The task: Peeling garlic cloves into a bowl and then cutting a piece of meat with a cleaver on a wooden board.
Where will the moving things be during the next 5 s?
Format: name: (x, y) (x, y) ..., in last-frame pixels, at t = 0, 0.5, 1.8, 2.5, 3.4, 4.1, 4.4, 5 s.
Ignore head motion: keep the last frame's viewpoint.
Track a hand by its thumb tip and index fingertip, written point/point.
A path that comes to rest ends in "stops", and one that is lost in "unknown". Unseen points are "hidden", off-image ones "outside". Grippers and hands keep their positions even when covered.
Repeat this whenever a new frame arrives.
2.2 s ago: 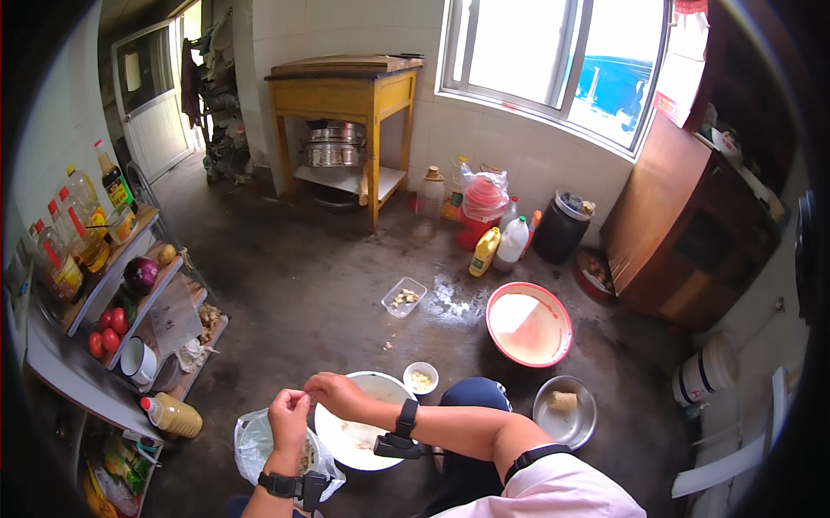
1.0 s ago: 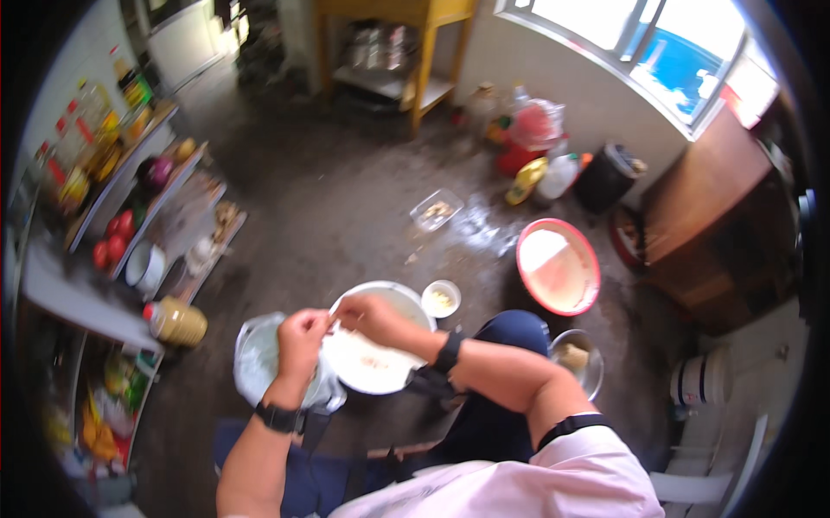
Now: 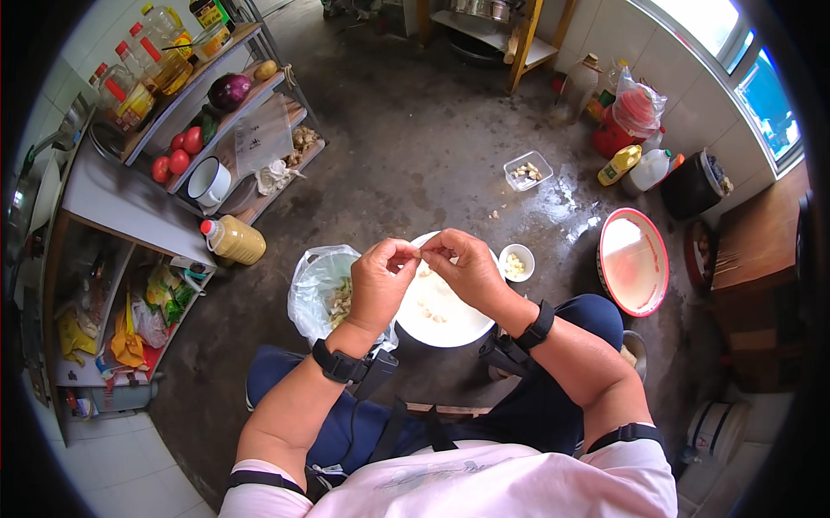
right hand: (427, 258)/(430, 252) (425, 255)/(426, 255) (427, 251)/(430, 255) (428, 241)/(429, 248) (424, 257)/(426, 255) (422, 256)/(422, 253) (425, 257)/(423, 253) (428, 250)/(428, 251)

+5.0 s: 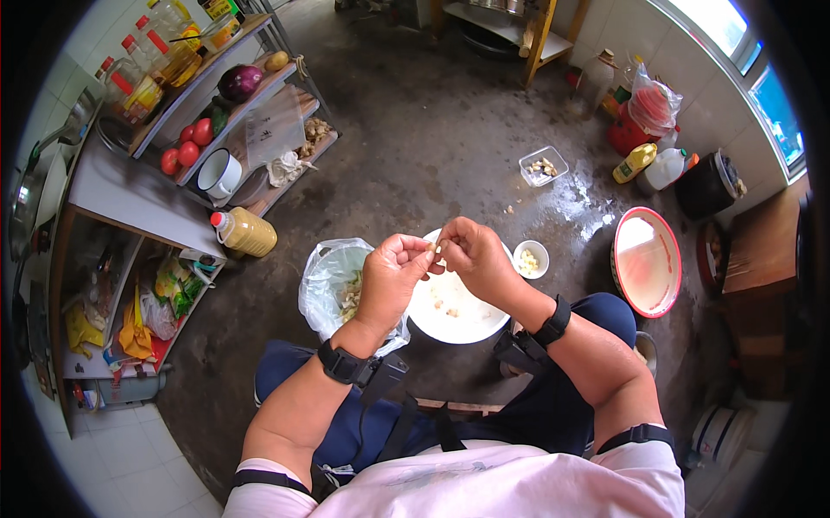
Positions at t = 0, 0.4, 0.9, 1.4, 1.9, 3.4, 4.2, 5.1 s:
garlic clove: (433, 247) (420, 242) (430, 246) (425, 246) (430, 250) (430, 250) (356, 256) (363, 260)
left hand: (432, 251)/(432, 248) (419, 246)/(420, 240) (429, 251)/(428, 244) (416, 244)/(417, 240) (426, 251)/(425, 246) (431, 256)/(430, 244) (357, 258)/(354, 249) (365, 263)/(356, 256)
right hand: (444, 246)/(445, 246) (442, 240)/(442, 249) (436, 250)/(443, 252) (440, 251)/(443, 248) (441, 256)/(442, 250) (455, 235)/(452, 237) (362, 283)/(358, 276) (365, 258)/(369, 258)

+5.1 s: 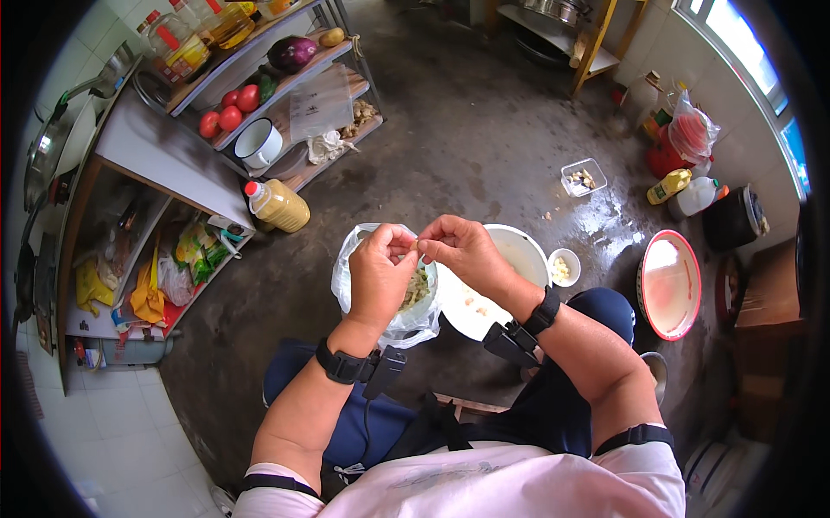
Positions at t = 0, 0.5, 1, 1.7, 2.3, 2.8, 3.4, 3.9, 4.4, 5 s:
garlic clove: (418, 246) (430, 244) (433, 240) (434, 243) (433, 239) (432, 240) (438, 241) (441, 246) stops
left hand: (419, 249)/(411, 241) (428, 248)/(423, 235) (430, 248)/(428, 236) (434, 249)/(433, 239) (429, 246)/(429, 234) (432, 245)/(433, 235) (433, 250)/(433, 240) (435, 254)/(435, 245) (437, 256)/(434, 233) (438, 256)/(436, 231)
right hand: (421, 244)/(423, 245) (438, 241)/(436, 243) (439, 237)/(442, 238) (440, 238)/(444, 241) (439, 244)/(444, 239) (441, 244)/(443, 244) (443, 241)/(442, 249) (446, 248)/(445, 250) stops

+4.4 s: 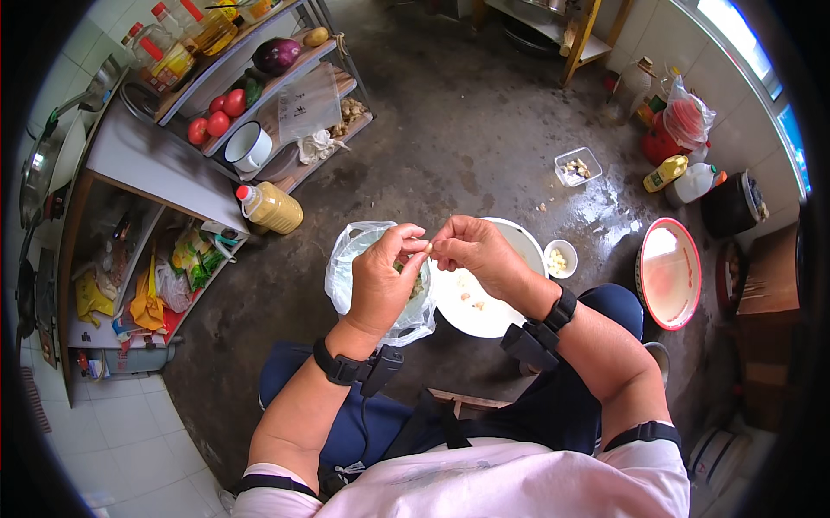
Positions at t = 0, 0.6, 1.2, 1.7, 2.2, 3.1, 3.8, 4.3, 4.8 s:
garlic clove: (429, 245) (430, 245) (431, 246) (427, 243) (427, 244) (420, 244) (413, 242) (415, 244) (426, 245)
left hand: (425, 254)/(420, 231) (425, 253)/(422, 229) (426, 253)/(424, 230) (423, 250)/(419, 227) (424, 251)/(422, 230) (417, 246)/(418, 238) (410, 245)/(411, 234) (407, 242)/(408, 244) (411, 240)/(417, 248)

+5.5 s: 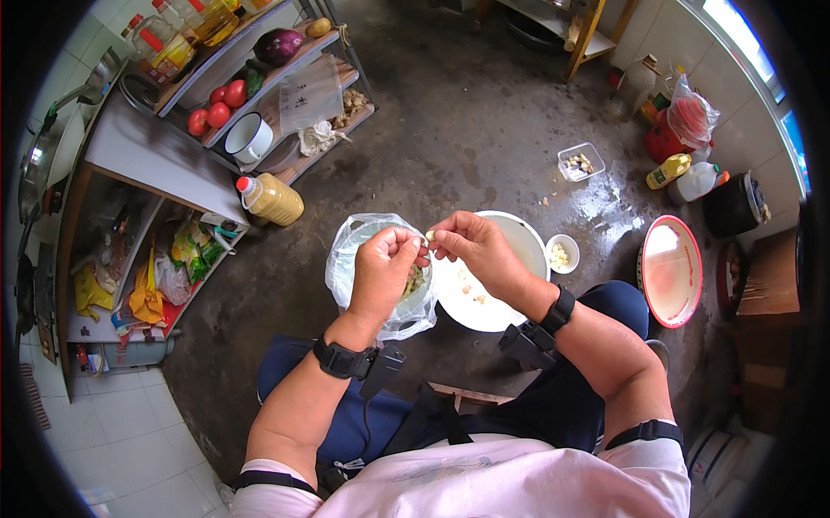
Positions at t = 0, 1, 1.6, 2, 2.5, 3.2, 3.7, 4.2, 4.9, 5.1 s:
left hand: (419, 239)/(423, 244) (417, 246)/(422, 247) (425, 260)/(428, 255) (436, 259)/(438, 254) (455, 256)/(455, 248) (343, 358)/(326, 311) (324, 383)/(327, 340) (331, 395)/(355, 355) (285, 207)/(278, 197) (486, 100)/(453, 109)
right hand: (437, 235)/(433, 239) (522, 253)/(519, 255) (495, 297)/(493, 299) (529, 258)/(526, 256) (592, 234)/(591, 229) (557, 266)/(553, 251) (549, 285)/(545, 278) (533, 290)/(529, 269) (738, 429)/(734, 430) (735, 472)/(737, 467)

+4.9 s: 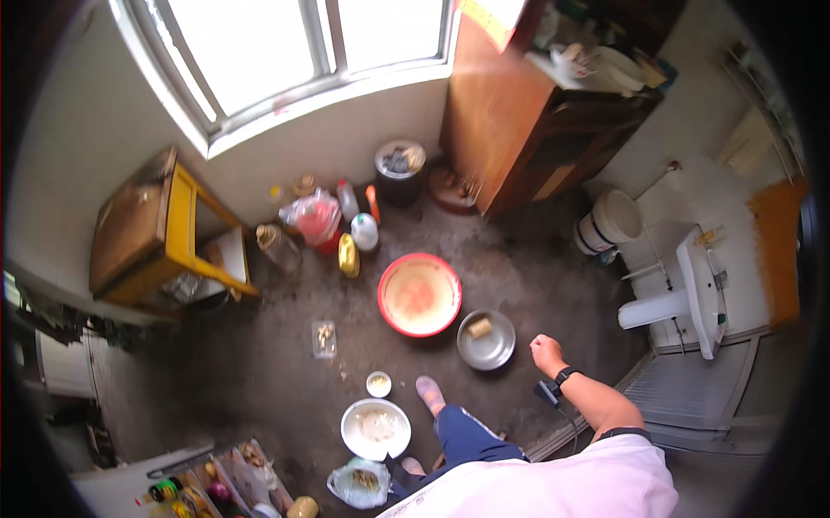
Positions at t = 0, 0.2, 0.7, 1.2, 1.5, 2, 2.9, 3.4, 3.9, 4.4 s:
white meat bowl: (568, 69) (568, 69) (568, 69) (571, 70) (565, 73) (570, 73) (487, 153) (445, 176) (404, 198) (313, 206)
piece of meat: (572, 56) (572, 56) (572, 56) (574, 61) (568, 65) (573, 65) (484, 134) (433, 163) (390, 192) (294, 202)
left hand: outside (311, 474)/(306, 473) (297, 431)/(291, 427) (300, 453)/(295, 457) (298, 457)/(301, 461) (322, 465)/(328, 466) (285, 446)/(299, 448) (317, 480)/(330, 478) (344, 499)/(354, 497) (333, 477)/(341, 478)
right hand: (531, 345)/(530, 346) (569, 343)/(569, 336) (603, 265)/(601, 266) (576, 82)/(571, 90) (568, 77)/(561, 85) (578, 83)/(570, 83) (522, 171)/(501, 157) (474, 185)/(458, 175) (439, 204)/(419, 196) (337, 194)/(321, 193)

